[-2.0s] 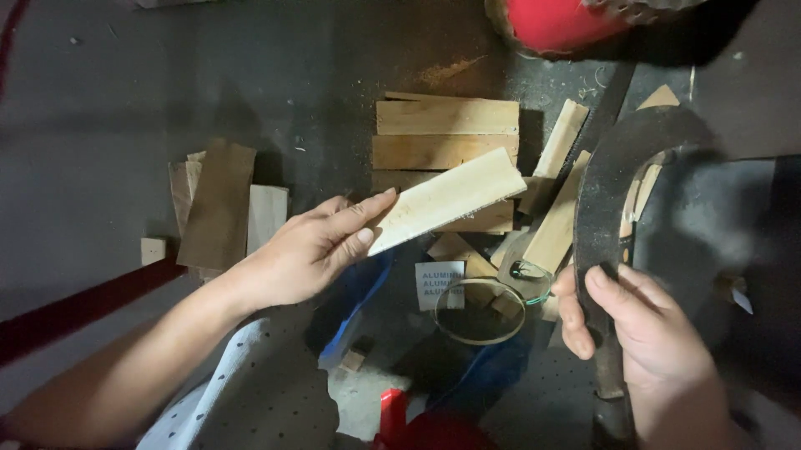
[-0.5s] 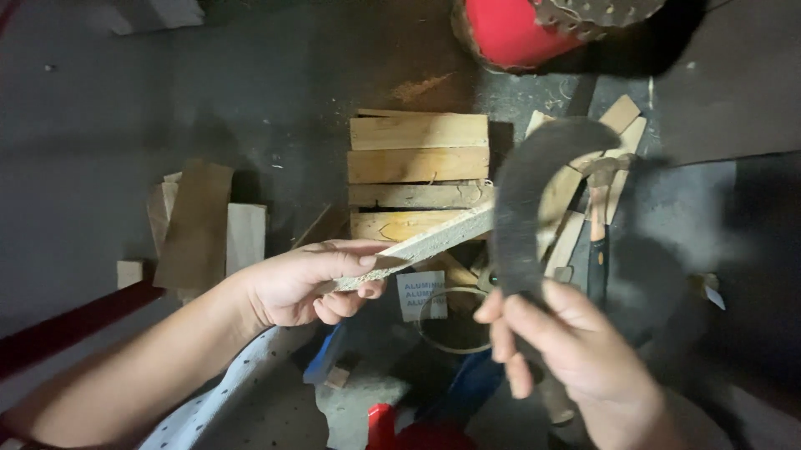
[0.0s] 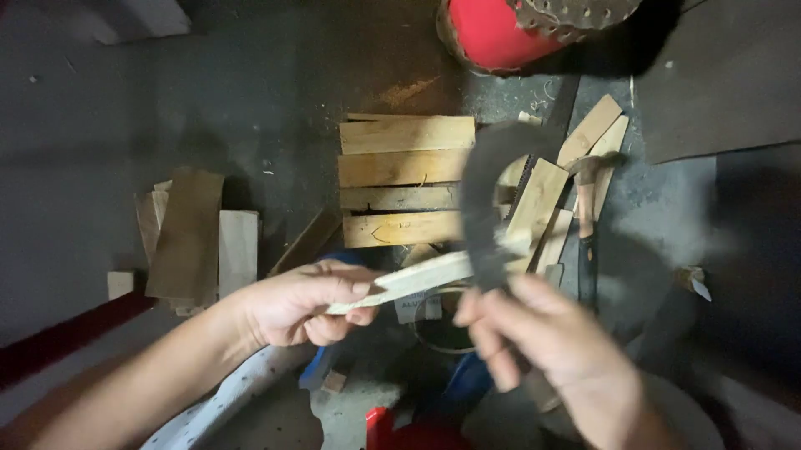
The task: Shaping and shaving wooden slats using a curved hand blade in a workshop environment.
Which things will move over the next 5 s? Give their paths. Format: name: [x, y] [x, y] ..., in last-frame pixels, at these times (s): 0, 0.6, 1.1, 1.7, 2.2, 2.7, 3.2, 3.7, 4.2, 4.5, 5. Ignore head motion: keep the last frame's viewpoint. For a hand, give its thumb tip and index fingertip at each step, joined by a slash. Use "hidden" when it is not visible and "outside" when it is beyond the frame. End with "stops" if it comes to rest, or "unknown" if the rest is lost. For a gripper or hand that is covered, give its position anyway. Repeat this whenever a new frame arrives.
pale wooden slat: [428, 274] [440, 238] [405, 227] [408, 246] [456, 219] [402, 217] [460, 229] [382, 200] [380, 189] stops
curved hand blade (sickle): [491, 273] [405, 305] [562, 235] [563, 231] [424, 289] [572, 235] [439, 288] [561, 238] [552, 240] stops
left hand: [362, 292]/[376, 299] [382, 279]/[404, 282] [337, 283]/[370, 245] [331, 295]/[367, 255] [379, 295]/[401, 234] [328, 283]/[358, 216] [358, 291]/[388, 256] [341, 258]/[362, 252] [334, 257]/[366, 224] [338, 245]/[368, 218] [341, 229]/[368, 231]
right hand: [483, 298]/[463, 316] [400, 337]/[400, 363] [553, 260]/[528, 282] [534, 260]/[524, 280] [418, 323]/[417, 349] [565, 257]/[541, 277] [430, 326]/[437, 347] [548, 256]/[527, 274] [542, 260]/[517, 272] [542, 262]/[516, 274] [538, 262]/[510, 271]

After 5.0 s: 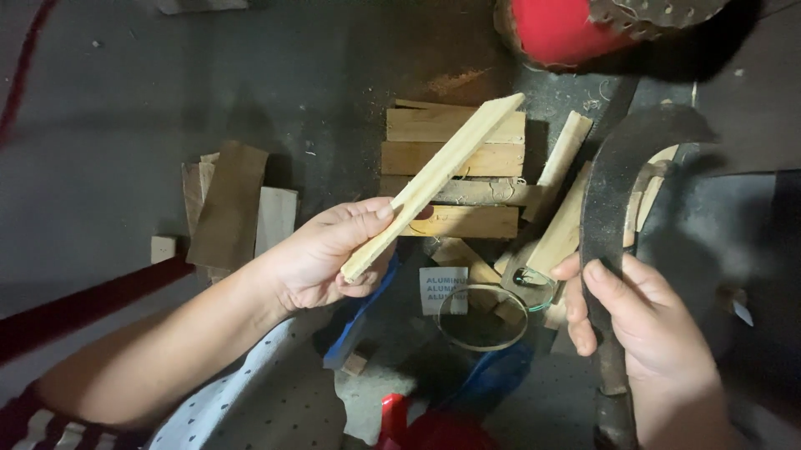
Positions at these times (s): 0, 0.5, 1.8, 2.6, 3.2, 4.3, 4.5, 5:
pale wooden slat: [432, 181] [434, 183] [489, 226] [478, 216] [427, 240] [438, 245] [436, 250] [484, 238]
curved hand blade (sickle): [602, 247] [598, 247] [439, 309] [450, 303] [598, 235] [497, 284] [517, 273] [471, 292]
left hand: [391, 215]/[417, 220] [388, 213]/[425, 222] [429, 262]/[443, 266] [425, 235]/[445, 233] [382, 252]/[411, 237] [388, 250]/[415, 239] [379, 258]/[408, 243] [406, 256]/[436, 242]
right hand: [590, 267]/[557, 274] [586, 269]/[552, 273] [439, 345]/[434, 358] [449, 342]/[445, 359] [544, 317]/[548, 319] [509, 307]/[512, 356] [521, 301]/[524, 335] [481, 321]/[488, 351]

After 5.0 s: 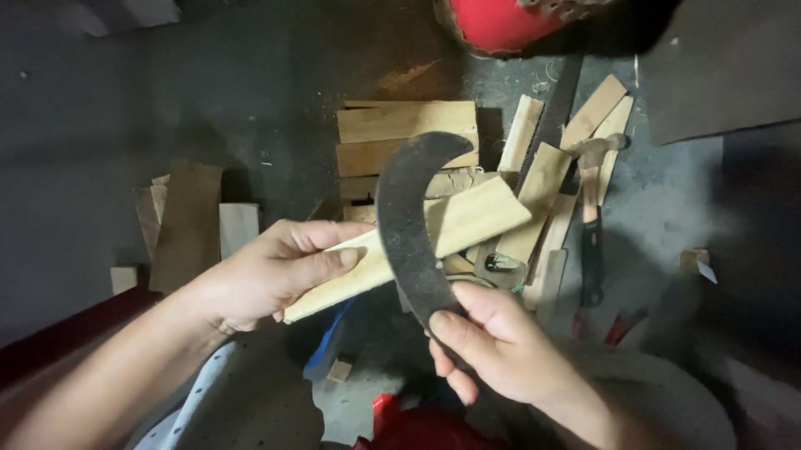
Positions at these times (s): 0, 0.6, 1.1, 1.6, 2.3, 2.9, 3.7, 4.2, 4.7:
pale wooden slat: [433, 233] [346, 224] [417, 273] [418, 231] [436, 217] [415, 204] [422, 247] [440, 235] [429, 222]
curved hand blade (sickle): [425, 288] [552, 225] [514, 233] [648, 223] [636, 219] [627, 220] [507, 237] [390, 306] [401, 300]
left hand: [355, 259]/[388, 242] [298, 239]/[330, 238] [334, 253]/[396, 309] [342, 307]/[386, 242] [354, 320]/[392, 234] [352, 298]/[382, 220] [354, 290]/[392, 263] [369, 287]/[365, 308] [343, 288]/[368, 260]
right hand: [436, 316]/[448, 344] [550, 241]/[536, 270] [514, 247]/[500, 215] [656, 244]/[628, 187] [640, 230]/[607, 189] [632, 228]/[596, 195] [507, 258]/[484, 272] [405, 326]/[400, 352] [424, 327]/[416, 352]

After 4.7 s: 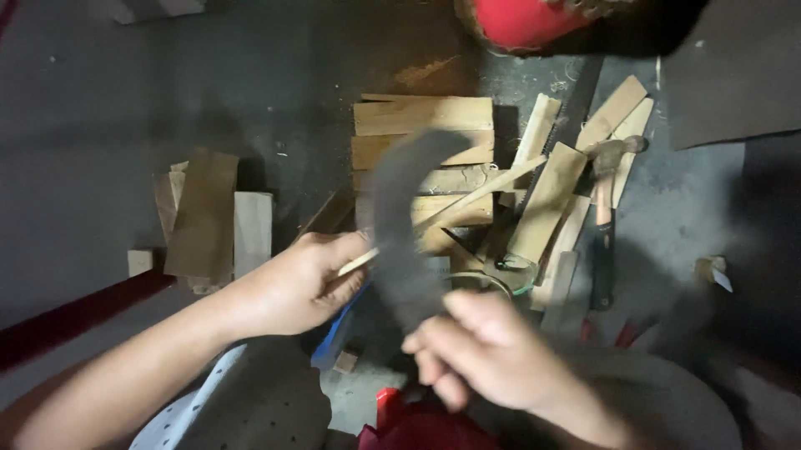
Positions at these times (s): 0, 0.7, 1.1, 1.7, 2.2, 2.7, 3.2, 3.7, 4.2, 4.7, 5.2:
pale wooden slat: [441, 214] [398, 239] [425, 210] [384, 190] [388, 182] [388, 183] [424, 212] [427, 221] [433, 256] [438, 262] [425, 237]
curved hand blade (sickle): [411, 290] [432, 270] [421, 276] [547, 212] [505, 206] [486, 221] [544, 227] [544, 233] [549, 237] [552, 238] [572, 232]
left hand: [353, 276]/[380, 249] [342, 276]/[380, 246] [336, 261]/[378, 223] [311, 203]/[343, 206] [310, 195]/[317, 200] [306, 193]/[315, 195] [348, 215]/[363, 215] [361, 231]/[378, 235] [378, 264]/[394, 279] [383, 275]/[396, 298] [387, 269]/[386, 271]
right hand: [432, 318]/[423, 342] [444, 295]/[437, 319] [437, 294]/[427, 318] [546, 223]/[525, 241] [502, 222]/[492, 250] [484, 237]/[481, 261] [562, 238]/[516, 196] [556, 243]/[523, 237] [561, 248]/[531, 190] [561, 248]/[525, 198] [572, 249]/[551, 181]

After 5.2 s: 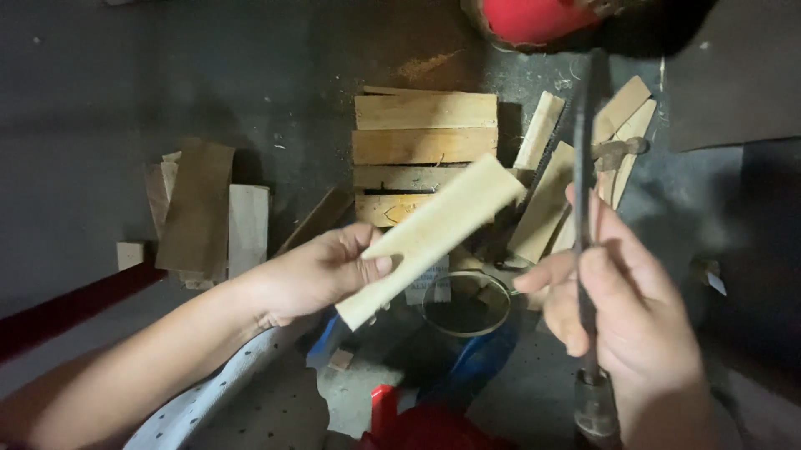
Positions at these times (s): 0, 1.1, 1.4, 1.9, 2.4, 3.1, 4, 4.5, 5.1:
pale wooden slat: [428, 238] [419, 239] [424, 235] [422, 233] [449, 232] [412, 231] [375, 188] [388, 203] [420, 204]
curved hand blade (sickle): [583, 238] [514, 256] [499, 263] [461, 268] [413, 295] [462, 265] [576, 226] [576, 230] [565, 240]
left hand: [389, 269]/[387, 271] [369, 265]/[399, 257] [374, 261]/[397, 258] [376, 262]/[399, 255] [379, 263]/[392, 263] [360, 260]/[382, 251] [315, 267]/[345, 211] [327, 249]/[376, 231] [361, 230]/[402, 230]
right hand: [583, 255]/[562, 184] [497, 297]/[473, 304] [482, 306]/[461, 319] [463, 307]/[450, 324] [435, 325]/[429, 341] [463, 301]/[458, 312] [572, 246]/[546, 258] [571, 255]/[546, 262] [554, 263]/[531, 274]

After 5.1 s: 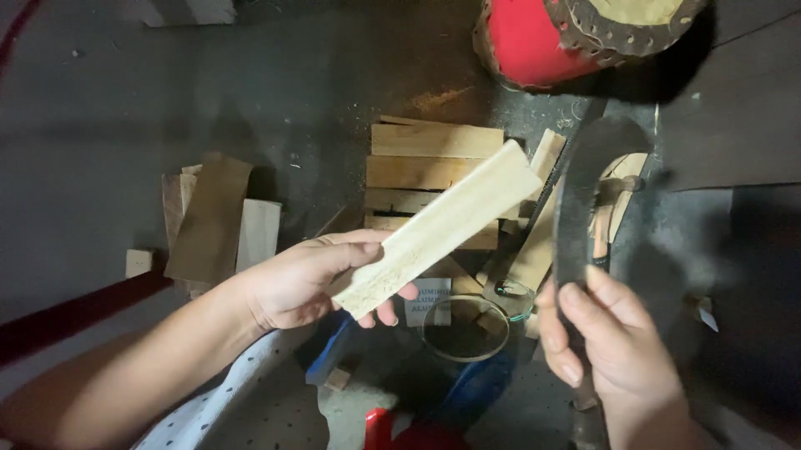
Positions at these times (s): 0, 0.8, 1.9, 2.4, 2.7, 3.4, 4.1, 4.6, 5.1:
pale wooden slat: [436, 228] [455, 259] [433, 253] [445, 274] [435, 232] [447, 224] [386, 174] [340, 109] [402, 202]
curved hand blade (sickle): [572, 269] [503, 278] [584, 264] [518, 279] [577, 264] [532, 268] [474, 277] [480, 277] [468, 285]
left hand: [379, 249]/[417, 251] [395, 264]/[428, 265] [355, 270]/[389, 265] [363, 284]/[399, 274] [360, 272]/[387, 245] [382, 274]/[407, 237] [340, 212]/[378, 196] [334, 169]/[344, 152] [391, 243]/[395, 230]
right hand: [562, 290]/[539, 299] [489, 312]/[495, 326] [556, 285]/[544, 308] [507, 310]/[519, 337] [569, 280]/[532, 306] [514, 301]/[529, 326] [468, 294]/[467, 304] [472, 292]/[471, 296] [461, 300]/[462, 309]

